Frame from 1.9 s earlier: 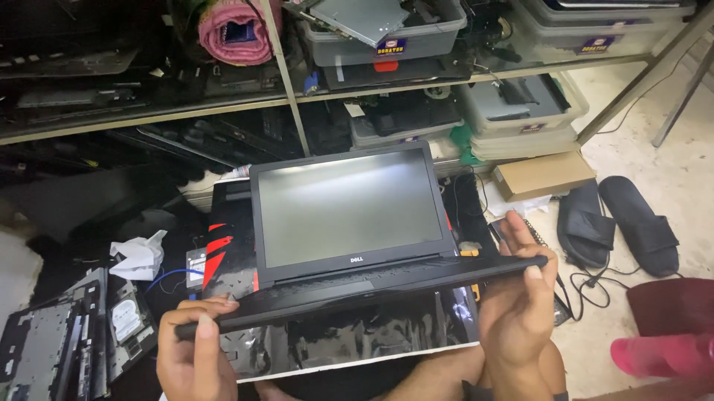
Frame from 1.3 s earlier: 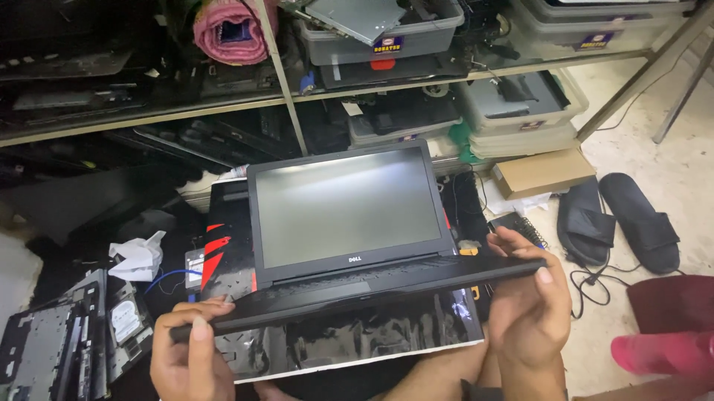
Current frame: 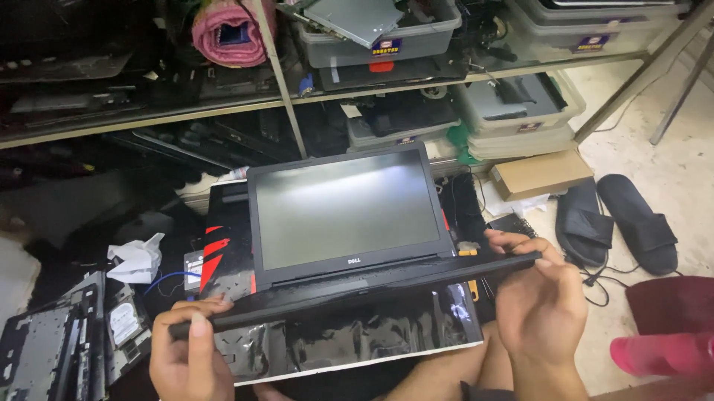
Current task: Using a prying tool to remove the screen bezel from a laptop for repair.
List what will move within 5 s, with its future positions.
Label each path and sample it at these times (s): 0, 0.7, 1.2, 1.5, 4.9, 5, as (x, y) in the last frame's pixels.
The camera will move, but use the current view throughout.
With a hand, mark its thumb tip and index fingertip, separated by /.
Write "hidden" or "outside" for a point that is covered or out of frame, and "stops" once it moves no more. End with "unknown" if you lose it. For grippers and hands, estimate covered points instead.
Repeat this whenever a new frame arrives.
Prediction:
black Dell laptop: (353, 252) (365, 249) (369, 248) (368, 250) hidden hidden
left hand: (202, 318)/(207, 318) (200, 319)/(196, 309) (192, 329)/(196, 313) (190, 333)/(210, 316) unknown
right hand: (544, 267)/(520, 257) (575, 272)/(574, 272) (528, 280)/(517, 275) (525, 278)/(515, 275) (505, 282)/(505, 287) (503, 282)/(505, 288)

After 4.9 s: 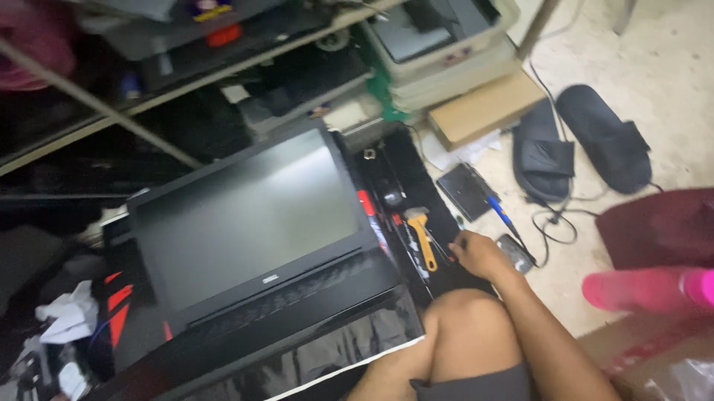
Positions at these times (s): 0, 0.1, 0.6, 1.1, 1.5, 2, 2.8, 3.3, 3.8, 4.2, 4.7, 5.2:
black Dell laptop: hidden hidden (260, 263) (215, 272) (156, 305) (149, 311) (235, 252) (236, 248) (228, 250) (231, 246) (255, 233) (256, 231)
red and black screwdriver: hidden hidden hidden (508, 266) (540, 249) (543, 303) (502, 292) (488, 313) (477, 318) (510, 299) (477, 314) (465, 319)
right hand: (453, 246)/(455, 250) (452, 246)/(456, 251) (466, 251)/(466, 250) (486, 262)/(490, 254) (525, 246)/(520, 242) (454, 260)/(499, 276) (431, 260)/(460, 267) (423, 266)/(442, 279) (412, 265)/(436, 277) (442, 263)/(463, 271) (417, 272)/(439, 281) (412, 274)/(432, 285)

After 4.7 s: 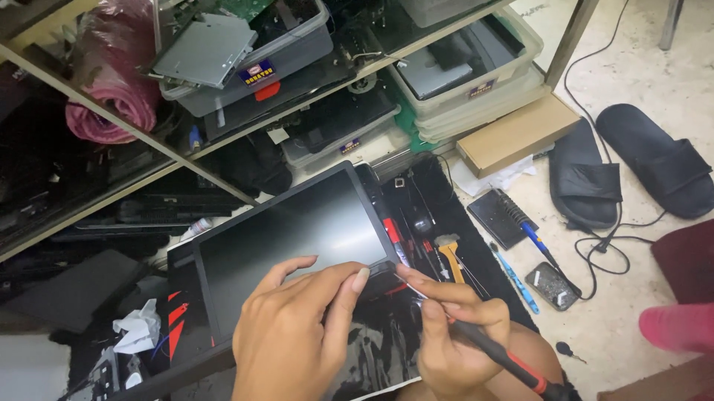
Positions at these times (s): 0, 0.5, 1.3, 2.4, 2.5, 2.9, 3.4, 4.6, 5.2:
black Dell laptop: (281, 263) (281, 261) (284, 262) (223, 302) (221, 302) (219, 305) (209, 309) (207, 305) (212, 298)
red and black screwdriver: (491, 346) (478, 351) (504, 284) (446, 362) (443, 364) (400, 379) (375, 384) (395, 365) (434, 349)
left hand: (355, 277)/(361, 281) (358, 280)/(364, 281) (360, 284)/(369, 280) (279, 325)/(282, 312) (279, 326)/(283, 311) (279, 339)/(275, 313) (276, 333)/(263, 335) (282, 330)/(271, 319) (287, 326)/(277, 314)
right hand: (431, 302)/(452, 312) (425, 304)/(446, 315) (435, 275)/(460, 279) (393, 311)/(414, 329) (390, 309)/(414, 329) (354, 330)/(368, 355) (329, 337)/(340, 362) (361, 331)/(338, 324) (407, 326)/(378, 315)

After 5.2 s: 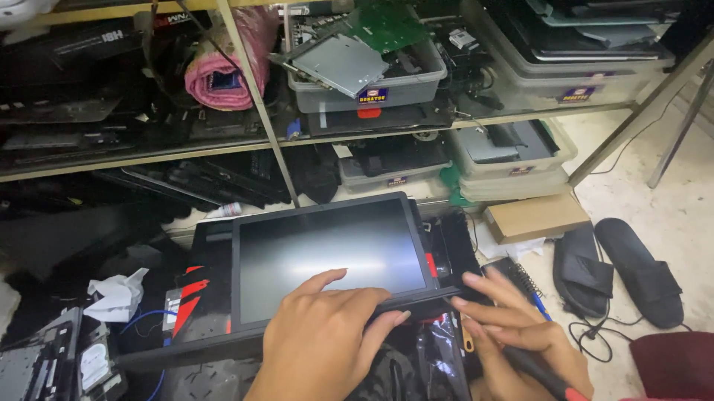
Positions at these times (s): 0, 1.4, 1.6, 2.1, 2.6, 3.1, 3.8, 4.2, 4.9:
black Dell laptop: (326, 272) (328, 270) (331, 269) (324, 272) (322, 278) (317, 280) (311, 283) stops
red and black screwdriver: (529, 365) (538, 366) (558, 354) (586, 300) (598, 340) (497, 365) (482, 374) (475, 374) (449, 377)
left hand: (401, 314)/(381, 303) (402, 313)/(380, 304) (403, 313)/(382, 306) (395, 319)/(378, 309) (386, 326)/(343, 329) (381, 325)/(339, 325) (380, 326)/(339, 325) (379, 324)/(337, 325) (379, 320)/(339, 321)
right hand: (493, 344)/(479, 325) (496, 321)/(473, 301) (492, 314)/(485, 307) (490, 293)/(518, 308) (543, 338)/(508, 317) (425, 329)/(433, 338) (418, 339)/(424, 326) (416, 339)/(420, 320) (397, 322)/(406, 337)

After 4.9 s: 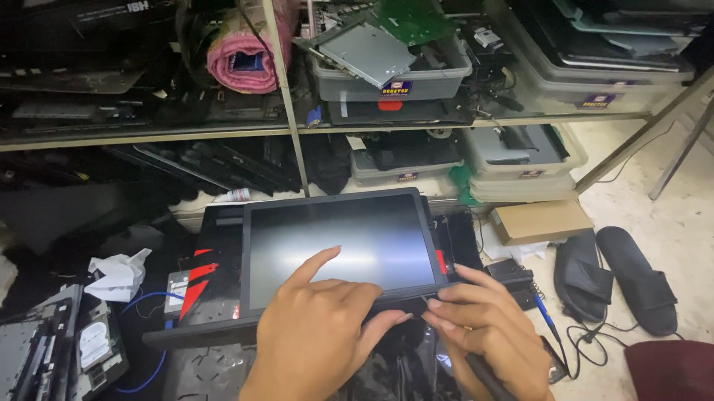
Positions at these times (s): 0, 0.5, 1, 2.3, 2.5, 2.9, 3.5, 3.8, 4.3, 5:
black Dell laptop: (337, 272) (336, 276) (329, 278) (293, 283) (291, 284) (290, 284) (288, 283) (289, 284) (294, 284) (294, 286)
red and black screwdriver: (483, 371) (518, 307) hidden (429, 319) (402, 374) (371, 378) (362, 385) (361, 382) (423, 375) (431, 389)
left hand: (406, 313)/(364, 311) (403, 324)/(363, 314) (316, 327)/(263, 315) (307, 327)/(249, 324) (305, 328)/(250, 324) (304, 327)/(250, 325) (301, 327)/(249, 323) (301, 326)/(249, 324) (306, 324)/(251, 317) (294, 370)/(303, 372)
right hand: (429, 315)/(439, 331) (431, 306)/(449, 323) (405, 347)/(416, 344) (350, 320)/(380, 345) (346, 352)/(351, 358) (318, 357)/(315, 351) (310, 342)/(319, 351) (299, 338)/(324, 362) (358, 352)/(348, 357) outside/(364, 388)

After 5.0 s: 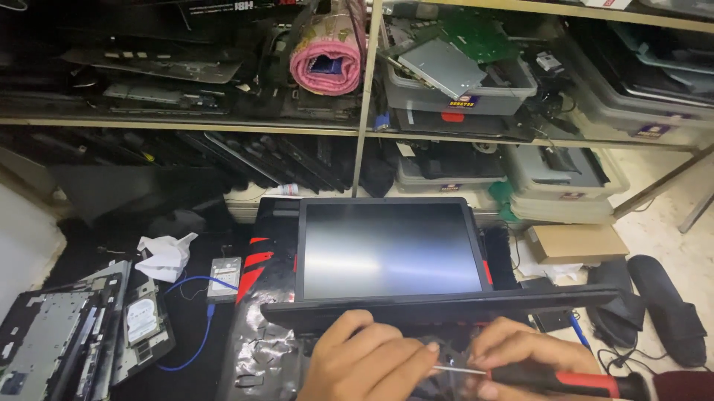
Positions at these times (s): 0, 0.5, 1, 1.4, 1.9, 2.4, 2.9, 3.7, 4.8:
black Dell laptop: (396, 276) (396, 276) (365, 276) (357, 272) stops
red and black screwdriver: (544, 380) (426, 361) (302, 365) (283, 356) (271, 356) (265, 342) (251, 335) (268, 330) (340, 303)
left hand: (429, 348)/(429, 352) (311, 329)/(311, 309) (262, 294)/(307, 298) (257, 288)/(309, 296) (252, 287)/(306, 297) stops
right hand: (484, 390)/(473, 375) (417, 370)/(422, 360) (283, 351)/(290, 373) (263, 347)/(279, 367) (251, 343)/(270, 368) (257, 344)/(280, 366) (251, 344)/(275, 365) (276, 354)/(283, 356) (273, 313)/(287, 326)

